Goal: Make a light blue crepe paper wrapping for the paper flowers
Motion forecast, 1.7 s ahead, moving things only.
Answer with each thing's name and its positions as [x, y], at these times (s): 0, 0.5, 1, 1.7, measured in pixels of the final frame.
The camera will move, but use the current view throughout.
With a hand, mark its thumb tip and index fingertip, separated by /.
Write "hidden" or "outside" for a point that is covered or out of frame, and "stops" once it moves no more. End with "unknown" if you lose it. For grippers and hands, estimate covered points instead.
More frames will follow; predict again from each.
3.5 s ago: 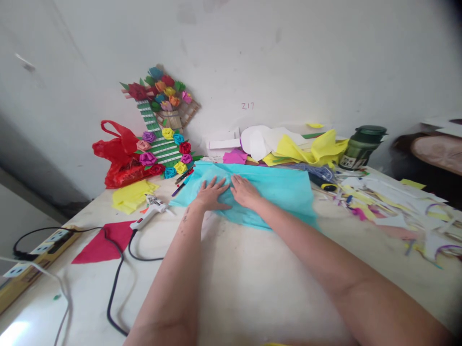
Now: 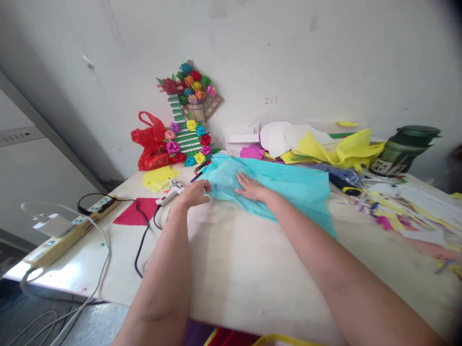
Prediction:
left hand: [206, 198]/[210, 193] [220, 199]/[226, 195] [220, 200]/[224, 201] [234, 193]/[220, 171]

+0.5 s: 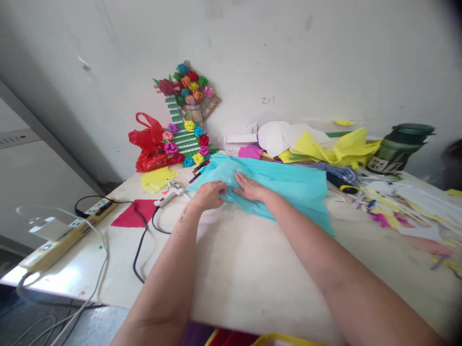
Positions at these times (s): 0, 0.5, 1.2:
left hand: [218, 199]/[224, 195] [218, 201]/[223, 201] [233, 193]/[219, 172]

